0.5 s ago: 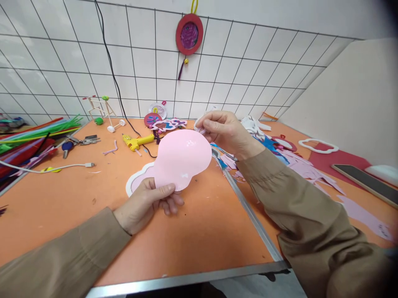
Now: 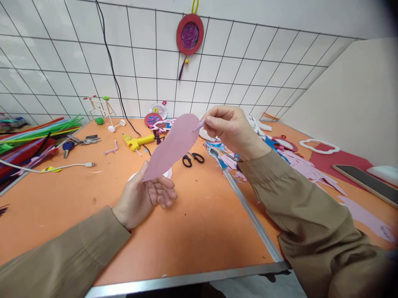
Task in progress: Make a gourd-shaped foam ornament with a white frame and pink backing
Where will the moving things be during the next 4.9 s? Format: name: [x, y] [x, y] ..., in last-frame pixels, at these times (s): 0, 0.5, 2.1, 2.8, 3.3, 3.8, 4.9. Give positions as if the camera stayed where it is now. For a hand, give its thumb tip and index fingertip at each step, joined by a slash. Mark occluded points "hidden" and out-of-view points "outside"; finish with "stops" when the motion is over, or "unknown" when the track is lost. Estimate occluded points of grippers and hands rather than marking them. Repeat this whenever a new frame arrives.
pink gourd-shaped foam backing: [173, 146] [182, 157] [177, 144] [177, 157] [173, 172] [161, 170] [167, 155]
white gourd-shaped foam frame: [150, 178] [150, 178] [139, 180] [136, 180] [133, 176] stops
small pink foam strip: [199, 126] [202, 134] [192, 131] [191, 138] [181, 150] [178, 144] hidden
left hand: [155, 160]/[172, 189] [143, 155]/[148, 181] [134, 168]/[137, 174] [144, 153]/[160, 162] [168, 177]/[164, 184] [159, 172]/[159, 178] [165, 168]/[158, 181]
right hand: [201, 119]/[205, 125] [198, 122]/[207, 130] [194, 130]/[190, 136] [194, 127]/[195, 136] [180, 143]/[180, 146] [176, 143]/[181, 161] [181, 152]/[176, 149]

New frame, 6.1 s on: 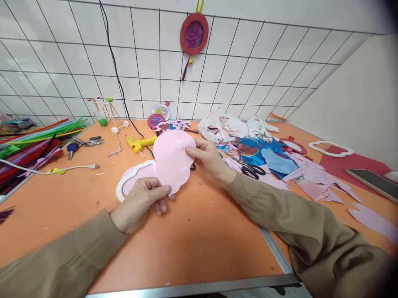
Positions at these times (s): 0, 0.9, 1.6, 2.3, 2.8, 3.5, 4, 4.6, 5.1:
pink gourd-shaped foam backing: [173, 160] [182, 166] [170, 168] [176, 172] [175, 186] [180, 188] [181, 187] [182, 188] [183, 186]
left hand: [176, 187]/[168, 196] [176, 190]/[172, 197] [171, 181]/[162, 190] [179, 189]/[175, 205] [181, 202]/[173, 218] [185, 208]/[175, 222] [186, 208]/[175, 221] [182, 211]/[175, 221] [181, 209]/[177, 219]
right hand: [183, 149]/[181, 151] [199, 131]/[191, 132] [184, 156]/[181, 149] [189, 156]/[183, 146] [189, 157]/[177, 155] [198, 152]/[195, 143] [210, 133]/[211, 130] [210, 148]/[205, 147] [217, 138]/[210, 138]

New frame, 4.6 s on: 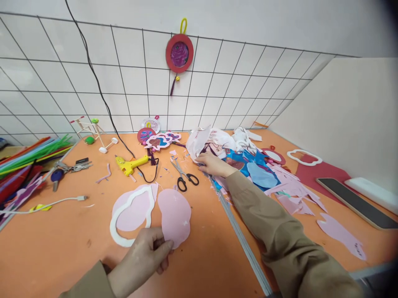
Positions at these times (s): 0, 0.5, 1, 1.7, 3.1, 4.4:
pink gourd-shaped foam backing: [175, 216] [176, 213] [173, 209] [172, 208] [173, 209] [181, 221]
white plastic bag of scraps: [210, 142] [211, 139] [209, 142] [209, 143] [218, 146] [220, 148]
left hand: [175, 243]/[169, 253] [174, 240]/[171, 250] [174, 231]/[170, 244] [175, 231]/[170, 242] [178, 231]/[170, 243] [179, 244]/[185, 252]
right hand: [201, 164]/[196, 162] [206, 154]/[200, 153] [201, 161]/[195, 151] [204, 159]/[195, 145] [215, 156]/[210, 155] [174, 169]/[172, 172]

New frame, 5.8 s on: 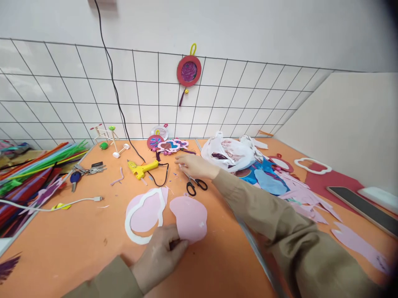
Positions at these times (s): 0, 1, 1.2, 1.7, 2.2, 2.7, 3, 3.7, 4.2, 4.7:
pink gourd-shaped foam backing: [189, 218] [193, 210] [196, 213] [194, 216] [190, 229] [188, 225] [188, 222] [194, 202] [184, 186] [184, 195]
pink gourd-shaped foam backing: [146, 210] [146, 210] [146, 210] [146, 210] [146, 210] [146, 210] [146, 210] [154, 212] [152, 210] [159, 215]
white gourd-shaped foam frame: [145, 215] [145, 215] [145, 215] [145, 215] [145, 215] [145, 215] [145, 215] [150, 220] [152, 218] [158, 222]
black-handled scissors: [192, 180] [192, 180] [192, 180] [192, 180] [193, 183] [202, 194] stops
left hand: [188, 240]/[189, 252] [188, 239]/[190, 250] [192, 242]/[192, 257] [189, 238]/[170, 254] [187, 237]/[186, 243] [178, 225]/[181, 231] [165, 215]/[168, 216] [150, 210]/[151, 198] [148, 207]/[149, 190] [156, 208]/[153, 187]
right hand: [182, 171]/[175, 170] [195, 178]/[190, 174] [196, 178]/[192, 174] [192, 182]/[187, 181] [193, 184]/[187, 185] [188, 190]/[186, 189] [186, 200]/[183, 194] [195, 179]/[196, 181] [188, 171]/[183, 164] [170, 209]/[170, 179]

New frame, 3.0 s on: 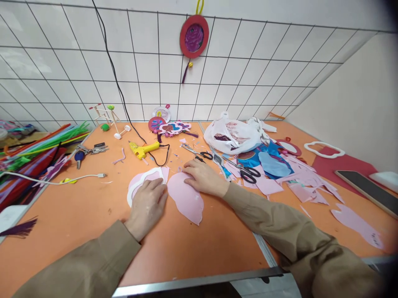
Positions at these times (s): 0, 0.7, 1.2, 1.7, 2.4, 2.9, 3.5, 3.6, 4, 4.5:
pink gourd-shaped foam backing: [186, 197] [192, 180] [184, 166] [183, 172] stops
pink gourd-shaped foam backing: [144, 182] [154, 189] [152, 187] [159, 191] [169, 186] [169, 193] [174, 207] [175, 207] [167, 203] [157, 198]
white gourd-shaped foam frame: [145, 188] [150, 195] [152, 193] [158, 197] [169, 187] [169, 194] [175, 204] [178, 206] [172, 207] [171, 206]
left hand: [165, 191]/[168, 192] [150, 186]/[152, 177] [148, 184]/[150, 169] [156, 184]/[153, 166] [165, 183]/[162, 178] [162, 182]/[160, 181] [162, 186]/[168, 179] [158, 185]/[164, 188] [159, 181]/[158, 188] [156, 179]/[158, 180]
right hand: [185, 179]/[183, 174] [195, 159]/[196, 161] [188, 151]/[183, 145] [169, 185]/[169, 159] [183, 175]/[184, 149] [182, 178]/[179, 168] [179, 184]/[184, 184] [179, 182]/[185, 184] [176, 182]/[176, 179] [179, 177]/[179, 174]

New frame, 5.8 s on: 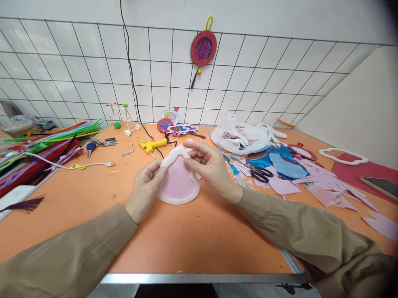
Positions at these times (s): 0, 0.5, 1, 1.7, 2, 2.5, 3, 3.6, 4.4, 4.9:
left hand: [171, 167]/[175, 165] [169, 166]/[174, 165] [171, 165]/[175, 166] [173, 168]/[177, 164] [174, 168]/[177, 170] [174, 168]/[175, 173] [173, 168]/[177, 170] [173, 167]/[176, 169] [169, 162]/[171, 167] [163, 158]/[168, 167]
right hand: [183, 160]/[182, 147] [181, 162]/[181, 159] [182, 163]/[181, 160] [183, 161]/[183, 159] [183, 160]/[184, 159] [182, 160]/[183, 160] [182, 161]/[183, 159] [184, 158]/[182, 157] [186, 162]/[186, 168] [187, 160]/[186, 166]

